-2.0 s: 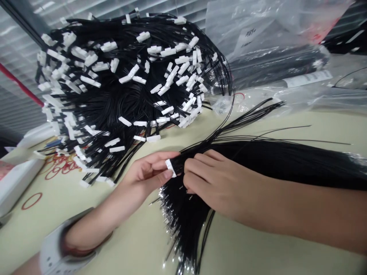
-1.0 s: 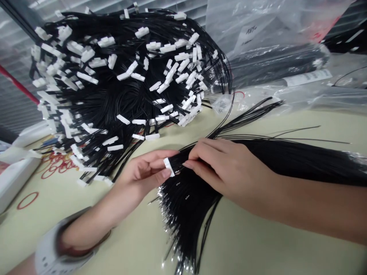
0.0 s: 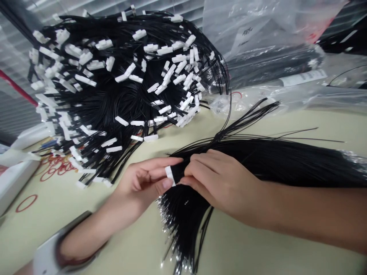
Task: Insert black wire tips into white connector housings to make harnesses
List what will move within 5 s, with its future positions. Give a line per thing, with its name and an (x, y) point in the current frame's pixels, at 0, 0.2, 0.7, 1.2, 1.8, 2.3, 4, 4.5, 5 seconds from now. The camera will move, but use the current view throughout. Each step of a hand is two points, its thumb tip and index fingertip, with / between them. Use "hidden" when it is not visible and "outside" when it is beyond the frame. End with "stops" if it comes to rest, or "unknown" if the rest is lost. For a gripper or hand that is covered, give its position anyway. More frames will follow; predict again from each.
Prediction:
black wire harness with white connector: (171, 176) (170, 170) (165, 164) (169, 171) (169, 173) (172, 180) hidden hidden hidden
single black wire with metal tip: (181, 182) (181, 175) (182, 163) (181, 177) (182, 180) (183, 186) hidden hidden hidden
left hand: (176, 179)/(184, 160) (175, 173)/(181, 154) (170, 166)/(175, 149) (176, 174)/(184, 153) (175, 176)/(183, 155) (177, 185)/(189, 173) (255, 172)/(236, 131) (245, 171)/(237, 132) (255, 186)/(229, 136)
right hand: (183, 177)/(192, 181) (185, 169)/(190, 173) (194, 165)/(172, 159) (190, 174)/(166, 151) (189, 175)/(175, 172) (186, 182)/(175, 182) unknown

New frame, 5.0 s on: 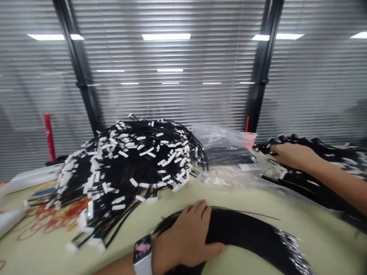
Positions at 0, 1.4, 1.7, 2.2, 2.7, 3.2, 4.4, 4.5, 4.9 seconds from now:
black wire harness with two white connectors: hidden (243, 123) (220, 132) (202, 191) (198, 195) (202, 194) (209, 197) stops
few black wires with metal tips: hidden hidden hidden hidden hidden (183, 242) (186, 211) stops
left hand: (227, 250)/(212, 206) (217, 207)/(200, 179) (197, 188)/(194, 187) (172, 203)/(171, 202) (167, 214)/(173, 207) (167, 217)/(172, 215) (171, 214)/(171, 209) (171, 214)/(171, 209) (172, 213)/(173, 207)

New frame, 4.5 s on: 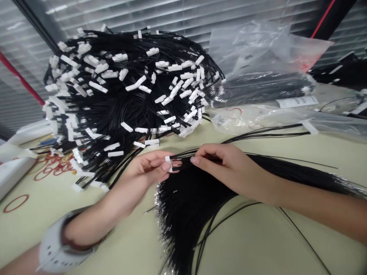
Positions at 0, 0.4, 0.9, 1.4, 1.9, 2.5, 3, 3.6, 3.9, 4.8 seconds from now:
few black wires with metal tips: (192, 159) (193, 159) (192, 160) (191, 165) (191, 167) (191, 161) (190, 162) (189, 166) (189, 164) (190, 169)
left hand: (171, 162)/(172, 157) (173, 161)/(174, 154) (173, 161)/(174, 156) (173, 163)/(174, 157) (175, 163)/(176, 158) (178, 166)/(182, 161) (177, 168)/(181, 160) (178, 166)/(182, 161) (179, 167)/(184, 162) (182, 173)/(185, 166)
right hand: (194, 159)/(199, 170) (196, 160)/(202, 170) (195, 161)/(200, 170) (194, 166)/(199, 173) (195, 169)/(201, 176) (196, 164)/(199, 171) (196, 163)/(198, 169) (194, 164)/(197, 170) (195, 164)/(197, 170) (196, 169)/(196, 172)

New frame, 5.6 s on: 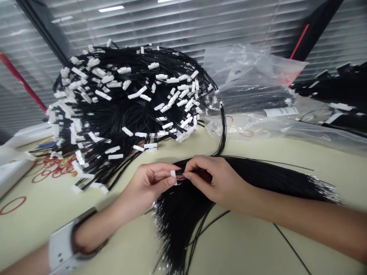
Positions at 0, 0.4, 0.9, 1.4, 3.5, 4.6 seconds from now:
black wire harness with two white connectors: (220, 150) (220, 151) (222, 151) (224, 146) (235, 151) (220, 150)
few black wires with metal tips: (183, 174) (184, 173) (185, 174) (184, 167) (283, 126) hidden
left hand: (180, 177)/(183, 170) (182, 178)/(185, 170) (181, 178)/(183, 172) (179, 169)/(179, 163) (170, 162)/(169, 155) (171, 165)/(172, 161)
right hand: (190, 174)/(188, 177) (190, 173)/(188, 175) (189, 180)/(182, 169) (187, 169)/(181, 161) (313, 131)/(319, 141) (198, 217)/(184, 222)

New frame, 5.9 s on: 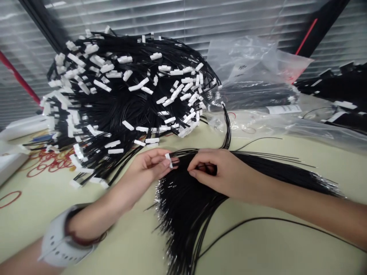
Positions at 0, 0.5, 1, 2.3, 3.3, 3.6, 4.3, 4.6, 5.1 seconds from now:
few black wires with metal tips: (189, 171) (191, 158) (188, 165) (186, 164) (189, 168) (189, 167) (187, 172) (186, 173) hidden
left hand: (175, 163)/(173, 154) (176, 161)/(174, 153) (181, 164)/(181, 158) (179, 163)/(181, 157) (181, 164)/(183, 161) (180, 164)/(182, 160) (182, 169)/(183, 163) (184, 175)/(187, 168) (178, 162)/(178, 157)
right hand: (194, 171)/(190, 175) (195, 160)/(196, 166) (194, 168)/(194, 171) (196, 167)/(184, 166) (200, 171)/(186, 160) (198, 170)/(192, 163) (197, 176)/(189, 172) (198, 178)/(188, 175) (197, 197)/(193, 201)

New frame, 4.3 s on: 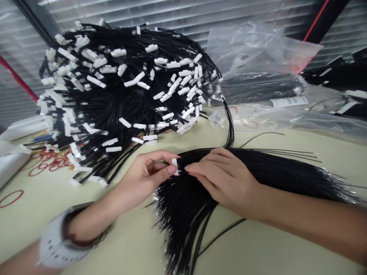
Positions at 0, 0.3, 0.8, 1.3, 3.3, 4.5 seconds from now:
single black wire with metal tip: hidden hidden hidden (189, 180) hidden (194, 161)
left hand: (180, 167)/(182, 161) (182, 174)/(185, 166) (175, 160)/(176, 155) (176, 160)/(175, 158) (178, 160)/(177, 154) (174, 160)/(176, 153)
right hand: (196, 174)/(187, 170) (197, 176)/(186, 173) (195, 196)/(191, 200) (205, 180)/(197, 188) unknown

